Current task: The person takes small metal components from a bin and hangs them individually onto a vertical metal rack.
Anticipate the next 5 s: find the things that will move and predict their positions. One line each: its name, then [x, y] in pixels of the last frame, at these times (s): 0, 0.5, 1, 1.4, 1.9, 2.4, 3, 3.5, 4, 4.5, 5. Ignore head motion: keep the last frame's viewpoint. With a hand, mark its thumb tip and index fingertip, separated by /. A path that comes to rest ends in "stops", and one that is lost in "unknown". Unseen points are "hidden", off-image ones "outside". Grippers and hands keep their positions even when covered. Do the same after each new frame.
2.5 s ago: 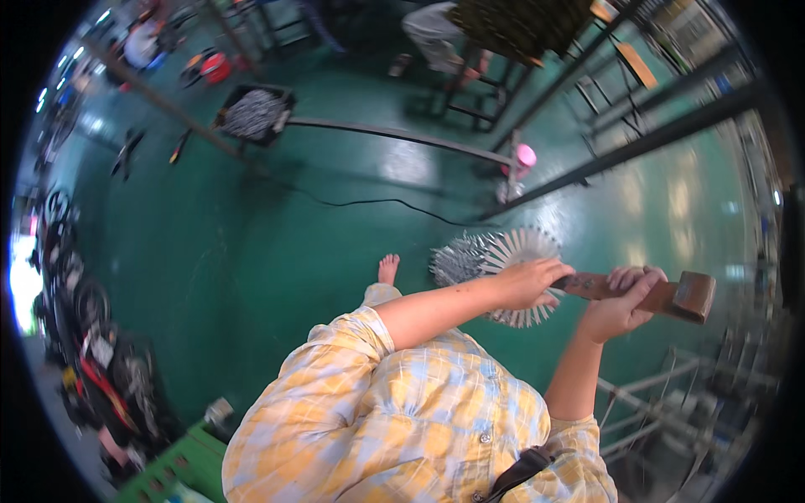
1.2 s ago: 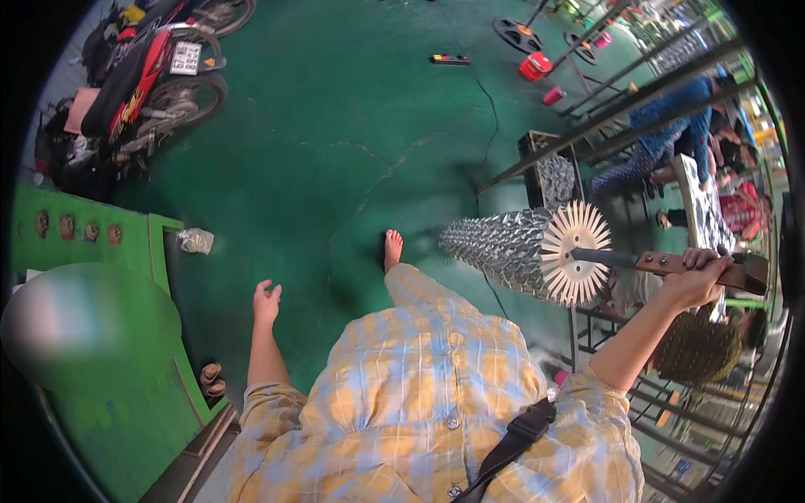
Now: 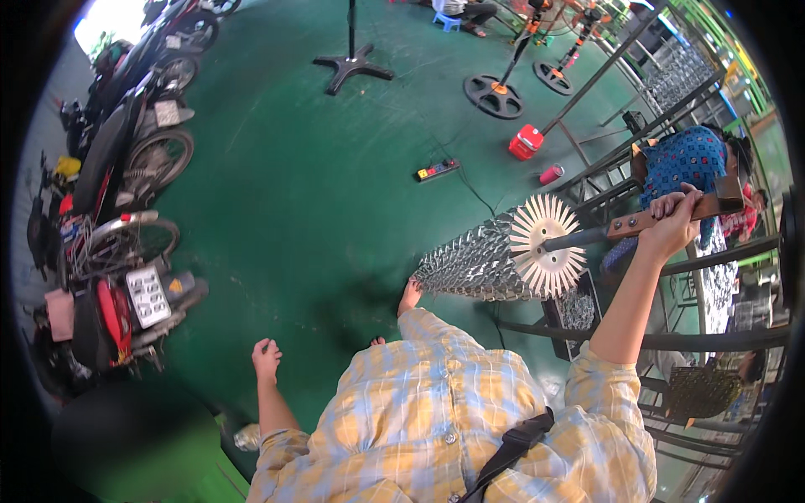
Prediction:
spoked plating rack with copper hook handle: [546, 246] [568, 142] [585, 86] [585, 54] [581, 26] [586, 23] [603, 37] [612, 47] [616, 58] [620, 63] [622, 64]
left hand: [273, 342]/[269, 341] [310, 280]/[307, 282] [345, 155]/[342, 159] [361, 134]/[357, 137] [426, 112]/[421, 116] [412, 98]/[407, 102] [459, 59]/[454, 61] outside unknown
right hand: [696, 192]/[684, 187] [671, 99]/[660, 99] [664, 56]/[658, 56] [648, 23]/[645, 23] outside [624, 5]/[621, 6] [640, 25]/[638, 26] [642, 43]/[639, 44] [647, 57]/[645, 58] [647, 71]/[647, 72] [641, 74]/[641, 76]

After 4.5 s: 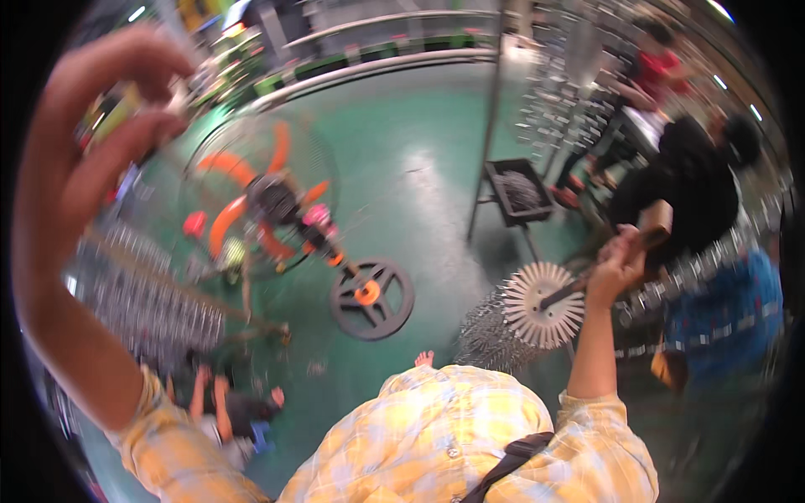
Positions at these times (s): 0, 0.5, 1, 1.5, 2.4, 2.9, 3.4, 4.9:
spoked plating rack with copper hook handle: [543, 304] [564, 315] [577, 314] [580, 304] [581, 305] [588, 290] [586, 277] [590, 266]
string of metal buckles: hidden hidden hidden hidden [692, 246] [670, 210] [642, 175] [526, 299]
left hand: [143, 122]/[159, 76] [515, 120]/[536, 94] [693, 149]/[703, 142] unknown
right hand: [623, 233]/[621, 229] [628, 283]/[627, 280] [633, 304]/[631, 305] [629, 305]/[631, 306] [632, 316]/[641, 315] [649, 313]/[644, 312] [648, 295]/[646, 296] [651, 305]/[649, 302]

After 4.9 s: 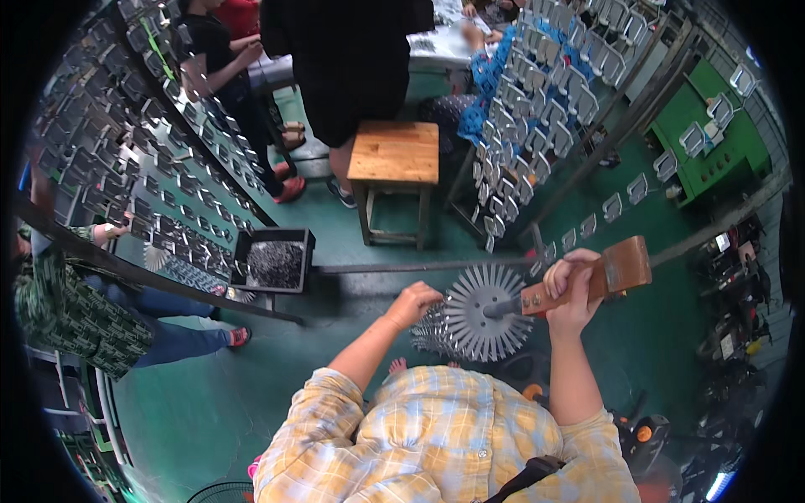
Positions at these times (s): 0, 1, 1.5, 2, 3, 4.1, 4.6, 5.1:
spoked plating rack with copper hook handle: [488, 312] [516, 333] [539, 341] [548, 341] [607, 344] [605, 335] [588, 330] [573, 325]
string of metal buckles: [664, 166] [664, 166] [664, 166] [664, 166] [664, 166] [622, 161] [540, 208] [467, 318]
left hand: [432, 302]/[440, 298] [519, 332]/[522, 313] [536, 339]/[536, 324] [531, 336]/[531, 319] unknown
right hand: [590, 272]/[573, 258] [591, 298]/[578, 287] [584, 311]/[586, 291] [589, 305]/[590, 291] [628, 312]/[622, 267] [653, 327]/[638, 276] [673, 330]/[646, 277] [682, 323]/[655, 273]

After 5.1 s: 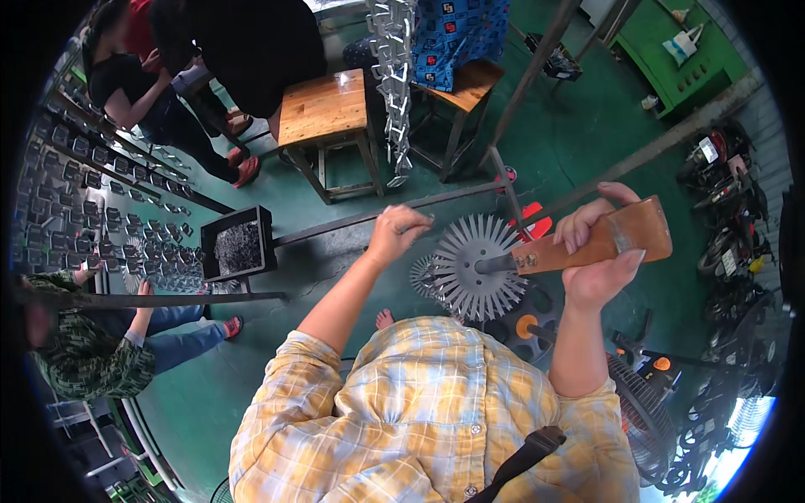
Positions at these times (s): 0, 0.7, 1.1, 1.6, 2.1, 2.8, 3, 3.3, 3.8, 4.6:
spoked plating rack with copper hook handle: [482, 267] [477, 264] [505, 277] [519, 293] [525, 289] [520, 292] [514, 289] [505, 280] [492, 269] [499, 268]
string of metal buckles: [425, 262] [426, 281] hidden hidden hidden hidden hidden hidden hidden hidden
string of metal buckles: hidden hidden hidden hidden outside [451, 14] [454, 51] [416, 131] [426, 266] [423, 264]
left hand: [425, 228]/[427, 222] [421, 255]/[425, 248] outside unknown
right hand: [645, 258]/[603, 185] [635, 261]/[598, 185] [613, 253]/[583, 189] [590, 254]/[568, 193] [585, 246]/[567, 190] [613, 248]/[586, 188] [625, 251]/[594, 187] [633, 247]/[597, 185] [647, 250]/[603, 185] [630, 254]/[588, 183]

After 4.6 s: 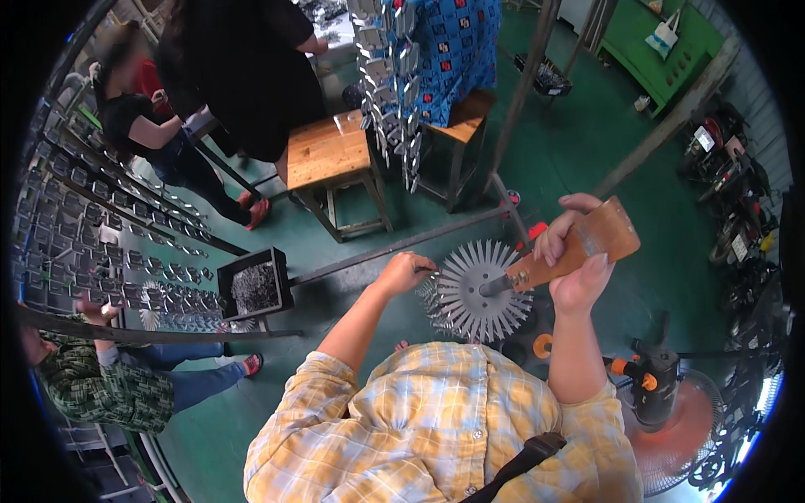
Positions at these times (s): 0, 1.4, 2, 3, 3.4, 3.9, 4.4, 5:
spoked plating rack with copper hook handle: [484, 290] [525, 306] [508, 307] [492, 295] [495, 300] [497, 302] [517, 314] [534, 321]
string of metal buckles: hidden [403, 62] [406, 128] [427, 299] [434, 299] [436, 299] hidden hidden
right hand: [603, 262]/[564, 200] [590, 257]/[561, 206] [610, 249]/[571, 199] [615, 256]/[564, 200] [610, 261]/[564, 202] [611, 267]/[561, 207] [602, 267]/[556, 209] [574, 263]/[550, 208]

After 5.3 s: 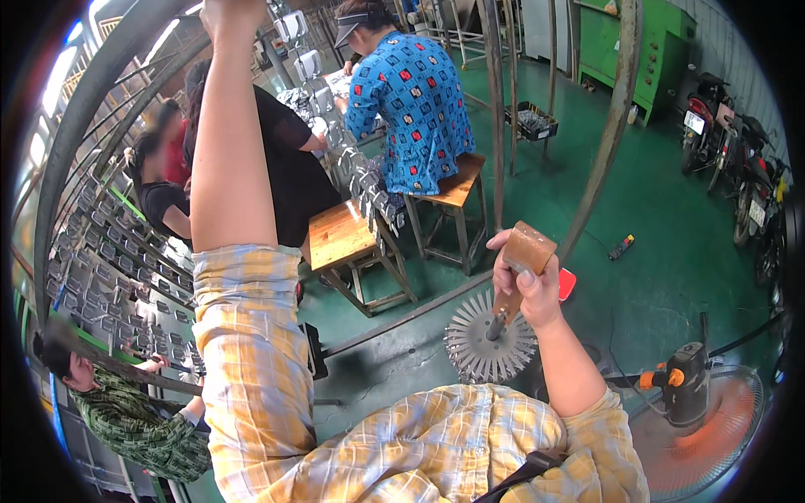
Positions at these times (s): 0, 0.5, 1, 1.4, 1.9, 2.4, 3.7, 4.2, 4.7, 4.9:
spoked plating rack with copper hook handle: [492, 336] [480, 330] [470, 328] [464, 320] [450, 317] [454, 323] [478, 328] [471, 326] stops
string of metal buckles: [330, 126] [352, 163] [386, 191] [430, 290] [444, 346] hidden hidden hidden hidden hidden
string of metal buckles: hidden hidden hidden hidden hidden hidden hidden [341, 146] [372, 169] [382, 199]
left hand: outside outside [349, 84]/[344, 77] [428, 277]/[428, 272] [444, 329]/[445, 326] [429, 310]/[433, 303] outside outside [301, 4]/[290, 2] [350, 90]/[343, 82]
right hand: [518, 279]/[495, 243] [530, 272]/[500, 239] [535, 269]/[502, 237] [535, 269]/[500, 238] [547, 270]/[505, 239] [550, 282]/[506, 245] [519, 278]/[488, 246] [529, 276]/[493, 242] [537, 267]/[495, 244] [545, 264]/[499, 243]

